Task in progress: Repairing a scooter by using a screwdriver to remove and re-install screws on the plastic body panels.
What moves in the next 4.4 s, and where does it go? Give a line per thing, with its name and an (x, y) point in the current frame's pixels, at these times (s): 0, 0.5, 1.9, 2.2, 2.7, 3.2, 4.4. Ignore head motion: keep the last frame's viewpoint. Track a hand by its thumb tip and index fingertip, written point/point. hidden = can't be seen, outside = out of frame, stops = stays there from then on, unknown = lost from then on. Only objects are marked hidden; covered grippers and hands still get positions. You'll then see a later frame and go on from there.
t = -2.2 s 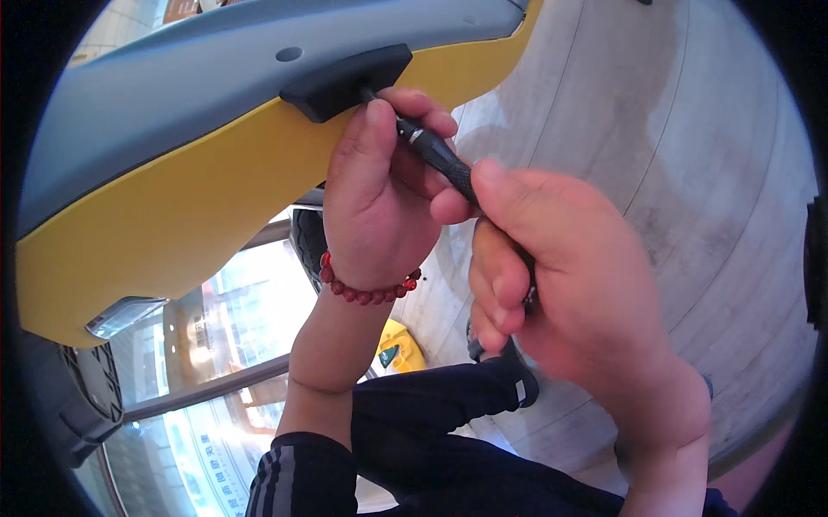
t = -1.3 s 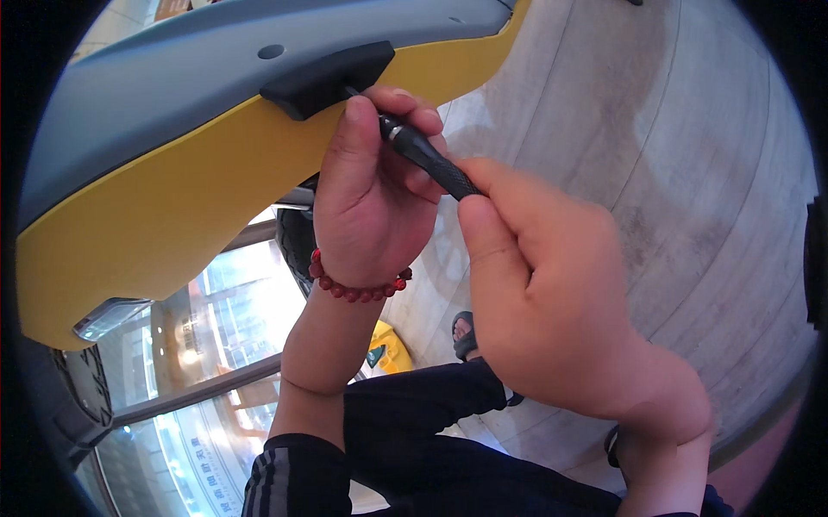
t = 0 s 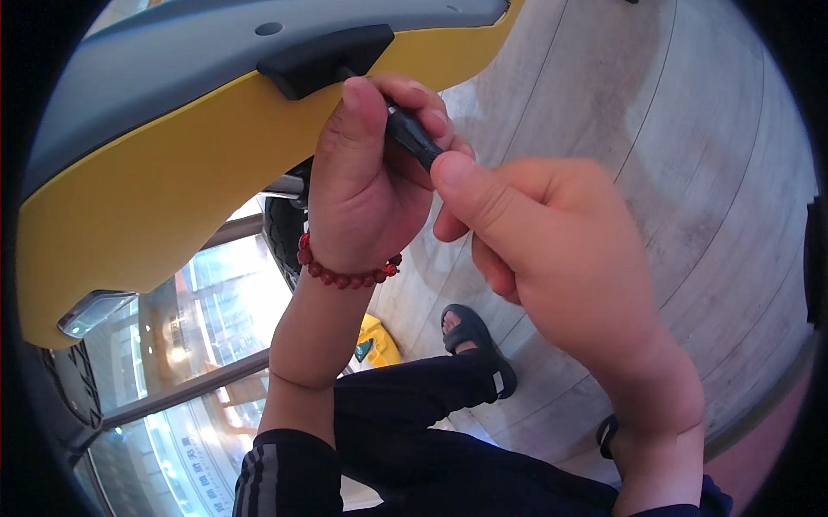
black screwdriver: (433, 158) (442, 162) (428, 144) (432, 145) (468, 217) (319, 315) (173, 334)
left hand: (322, 92)/(402, 98) (323, 91)/(397, 102) (349, 96)/(417, 93) (370, 96)/(422, 103) (428, 164)/(457, 185) (322, 314)/(337, 309) (134, 338)/(142, 310)
right hand: (444, 167)/(463, 256) (434, 188)/(469, 206) (442, 147)/(418, 194) (449, 144)/(423, 186) (505, 151)/(490, 174) (337, 63)/(334, 39) (320, 118)/(358, 53)

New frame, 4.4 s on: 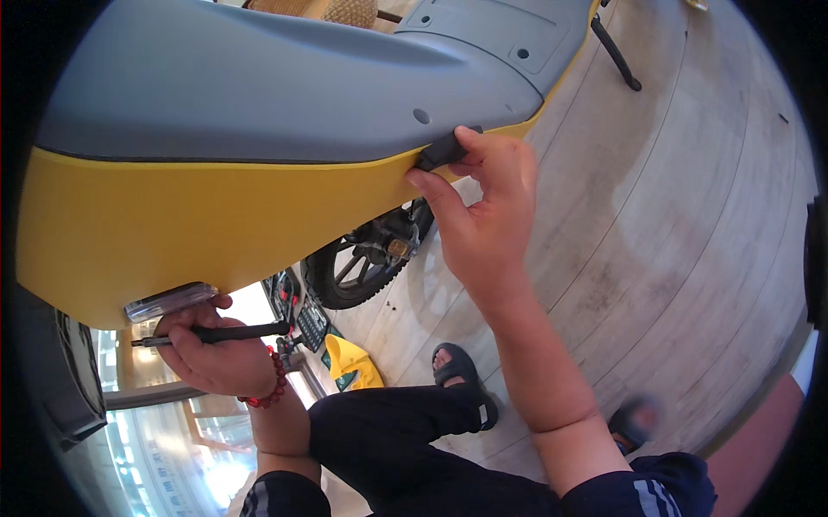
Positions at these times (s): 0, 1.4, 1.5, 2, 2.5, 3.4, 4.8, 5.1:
black screwdriver: (213, 335) (254, 347) (260, 351) (372, 244) (368, 321) (95, 305) hidden hidden
left hand: (168, 331)/(183, 305) (209, 338)/(226, 321) (217, 344)/(235, 326) (388, 211)/(392, 149) (391, 284)/(394, 235) (121, 288)/(117, 262) (123, 263)/(107, 252) (126, 265)/(110, 256)
right hand: (413, 177)/(453, 136) (453, 163)/(473, 128) (481, 143)/(495, 111) (455, 147)/(460, 96) (414, 173)/(445, 108) (388, 136)/(360, 77) unknown

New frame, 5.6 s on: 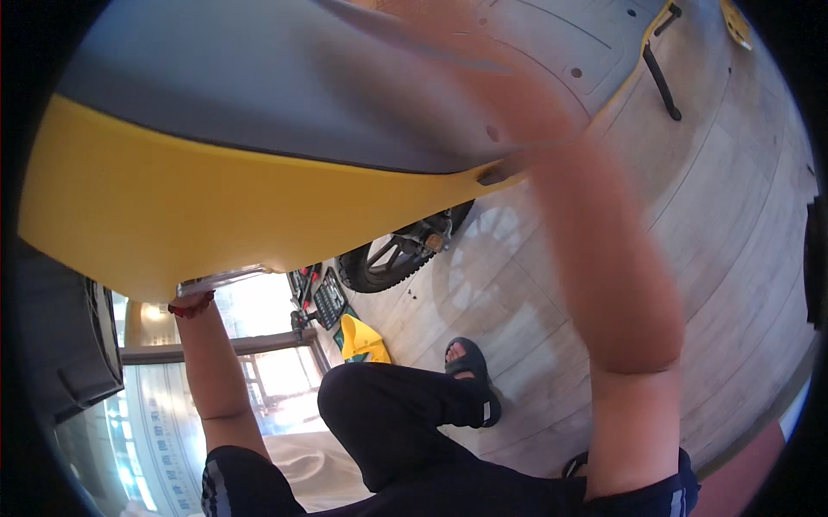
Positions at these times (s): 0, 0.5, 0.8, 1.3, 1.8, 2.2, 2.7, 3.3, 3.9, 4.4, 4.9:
black screwdriver: hidden hidden hidden hidden hidden (293, 337) (515, 263) (541, 239) (544, 235) (550, 235) (550, 233)
left hand: (160, 230)/(145, 220) (162, 229)/(148, 219) (161, 232)/(151, 218) (150, 241)/(145, 223) (165, 220)/(140, 217) (268, 318)/(276, 311) (513, 220)/(525, 247) (509, 188)/(542, 200) (502, 176)/(543, 189) (496, 175)/(539, 196) (491, 172)/(538, 185)
right hand: outside outside outside outside (446, 2)/outside (510, 174)/(511, 121) (522, 266)/(508, 242) (538, 267)/(541, 252) (538, 255)/(548, 242) (545, 261)/(555, 245) (551, 251)/(542, 251)

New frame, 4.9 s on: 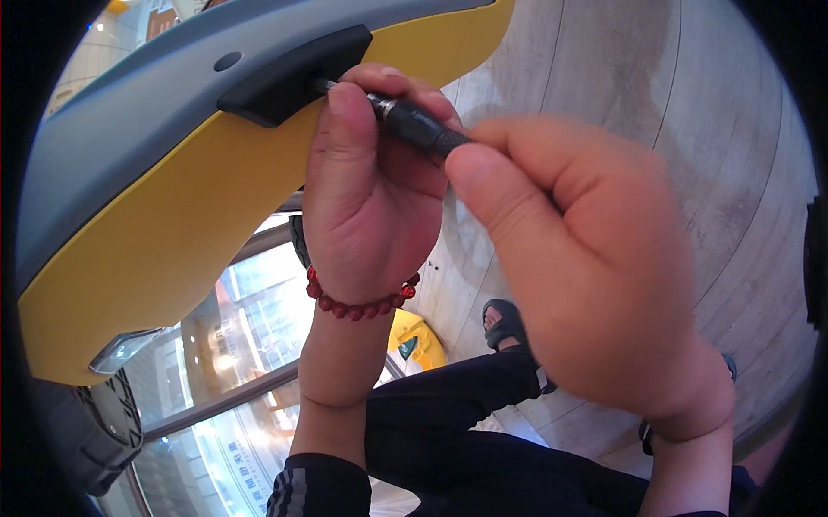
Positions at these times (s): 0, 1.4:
black screwdriver: (448, 142) (443, 158)
left hand: (312, 105)/(384, 78) (318, 111)/(401, 103)
right hand: (442, 176)/(445, 179) (461, 191)/(463, 185)

